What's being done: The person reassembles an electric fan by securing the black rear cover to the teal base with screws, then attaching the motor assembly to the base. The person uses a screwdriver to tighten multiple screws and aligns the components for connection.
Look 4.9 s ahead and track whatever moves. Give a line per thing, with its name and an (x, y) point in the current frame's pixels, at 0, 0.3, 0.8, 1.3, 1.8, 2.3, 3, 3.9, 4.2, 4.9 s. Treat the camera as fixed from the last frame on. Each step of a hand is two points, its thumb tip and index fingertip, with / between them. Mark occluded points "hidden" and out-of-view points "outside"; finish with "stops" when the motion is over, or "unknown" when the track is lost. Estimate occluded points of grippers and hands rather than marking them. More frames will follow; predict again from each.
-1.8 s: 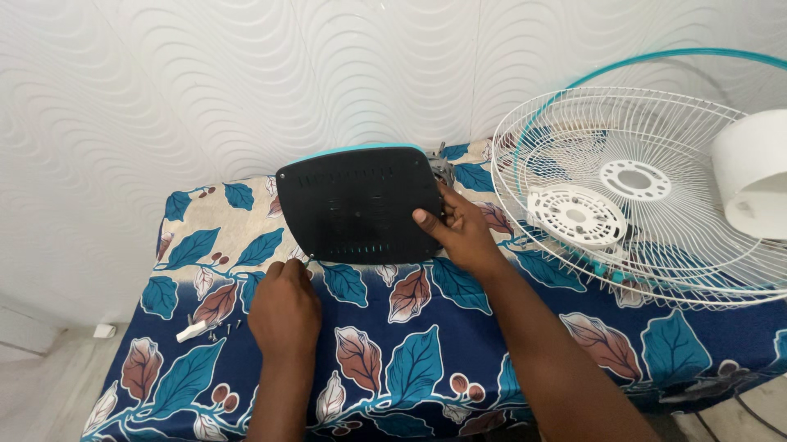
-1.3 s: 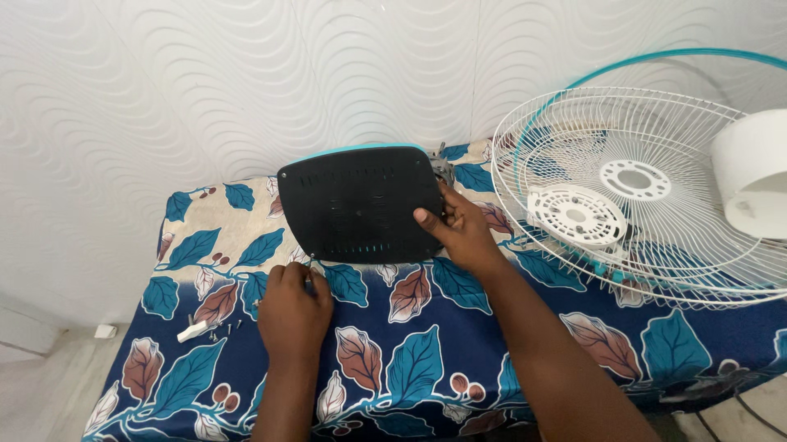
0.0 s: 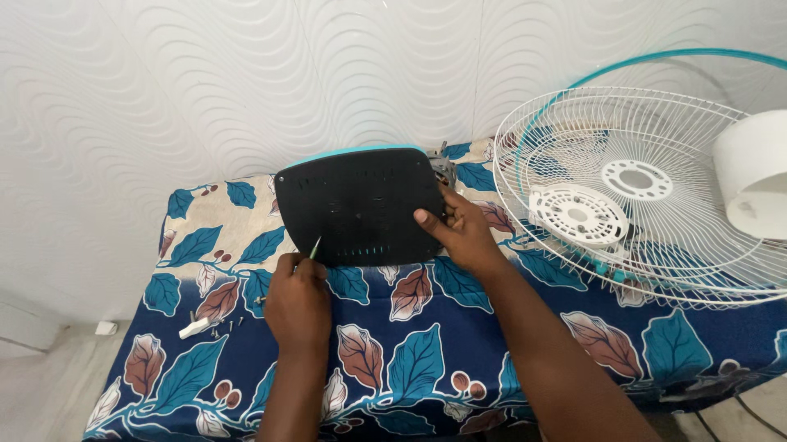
green screwdriver: (311, 257) (302, 261) (310, 264) (293, 295) (309, 300) stops
small silver screw: (241, 320) (241, 320) (241, 320) (241, 320) hidden hidden (423, 252) stops
left hand: (315, 273)/(319, 271) (314, 267)/(307, 263) (331, 264)/(324, 265) (306, 290)/(286, 279) (237, 323)/(231, 317) (255, 305)/(247, 307) (420, 254)/(412, 249) stops
right hand: (418, 215)/(422, 181) (417, 215)/(423, 188) (408, 219)/(429, 186) (411, 216)/(431, 188) (412, 215)/(432, 190) (415, 214)/(428, 196) (421, 211)/(427, 204) stops

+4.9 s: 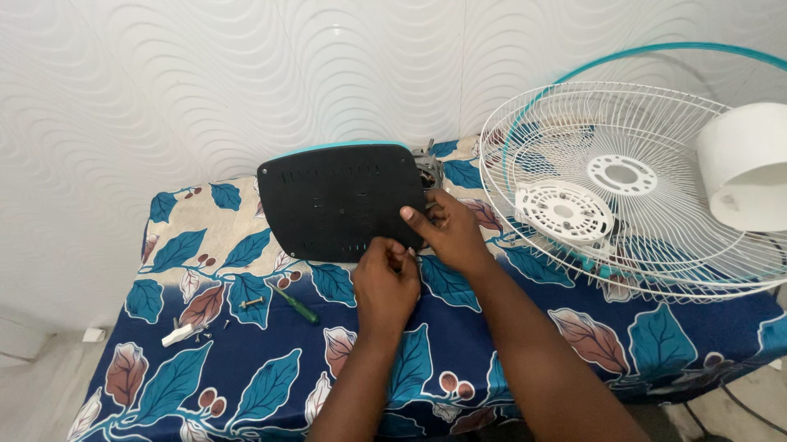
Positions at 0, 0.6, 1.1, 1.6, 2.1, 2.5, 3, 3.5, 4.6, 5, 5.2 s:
green screwdriver: (295, 303) (295, 303) (295, 303) (292, 301) (367, 297) (405, 289) (410, 293) (409, 291) (407, 281) (406, 279) (403, 274)
left hand: (408, 252)/(399, 251) (411, 257)/(407, 247) (413, 254)/(401, 254) (351, 285)/(341, 276) (379, 306)/(357, 283) (410, 285)/(406, 292) (406, 281)/(418, 288) (404, 278)/(417, 284) (401, 268)/(421, 279) (407, 268)/(414, 273) (406, 271)/(409, 275)

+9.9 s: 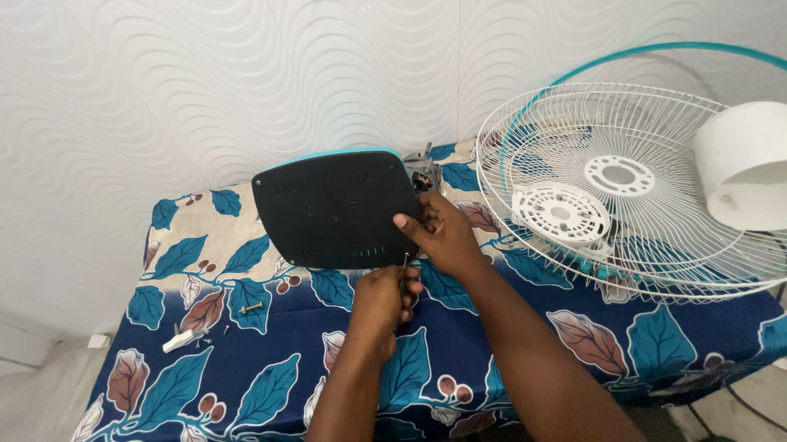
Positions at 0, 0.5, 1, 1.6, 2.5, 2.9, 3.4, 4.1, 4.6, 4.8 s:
green screwdriver: (402, 282) (399, 287) (406, 269) (377, 293) (391, 313) stops
small white plastic knob: (178, 340) (178, 340) (178, 340) (178, 340) (184, 330) (181, 334) (184, 332) (201, 318) stops
left hand: (399, 268)/(418, 275) (402, 267)/(415, 269) (408, 271)/(407, 278) (366, 270)/(357, 274) (185, 327)/(183, 322) (158, 345)/(161, 336) (171, 340)/(175, 336) (184, 335)/(189, 327) (161, 342)/(169, 333) (161, 343)/(169, 333)

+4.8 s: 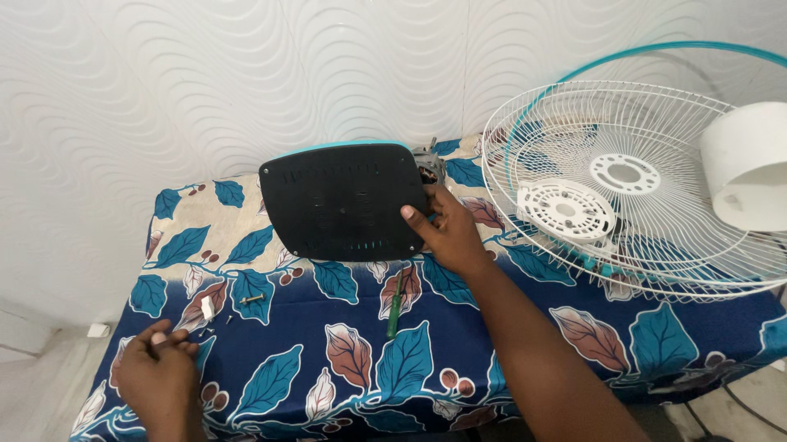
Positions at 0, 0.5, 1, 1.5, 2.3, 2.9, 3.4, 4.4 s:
teal fan base with black cover: (343, 201) (352, 193) (352, 188) (359, 176) (362, 171) (359, 182) (357, 184) (344, 200)
green screwdriver: (395, 308) (395, 308) (395, 308) (395, 308) (388, 301) (366, 307) stops
left hand: (162, 335)/(170, 326) (165, 333)/(169, 329) (154, 335)/(162, 328) (173, 329)/(173, 325) (392, 295)/(378, 291) (287, 285)/(243, 290) (251, 306)/(244, 294) (285, 260)/(285, 262)
right hand: (406, 211)/(411, 193) (418, 200)/(413, 191) (426, 194)/(418, 185) (432, 192)/(422, 189) (433, 189)/(425, 195) (430, 192)/(423, 189) (427, 192)/(421, 188) (410, 207)/(412, 191)

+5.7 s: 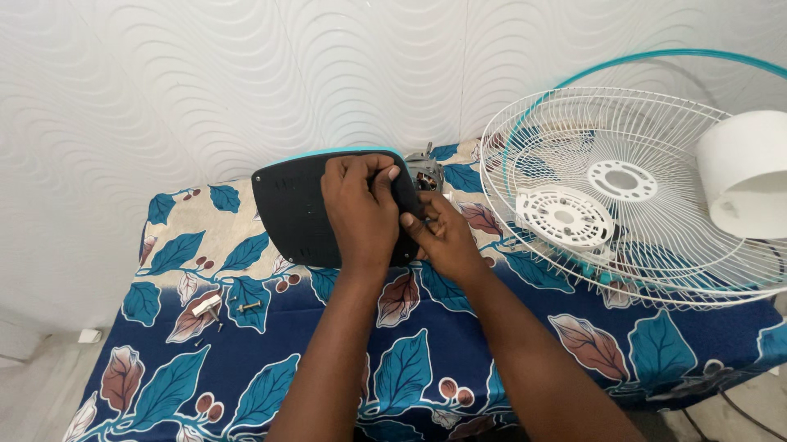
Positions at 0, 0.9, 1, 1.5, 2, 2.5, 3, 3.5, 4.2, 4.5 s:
green screwdriver: hidden hidden hidden hidden (362, 302) (373, 198) (376, 200) (379, 195) stops
left hand: (392, 169)/(388, 167) (392, 175)/(390, 160) (397, 173)/(387, 165) (379, 196)/(375, 186) (372, 304)/(351, 307) (373, 207)/(368, 202) (376, 199)/(374, 197) (373, 194)/(375, 201) (378, 190)/(374, 196) (383, 193)/(376, 193)

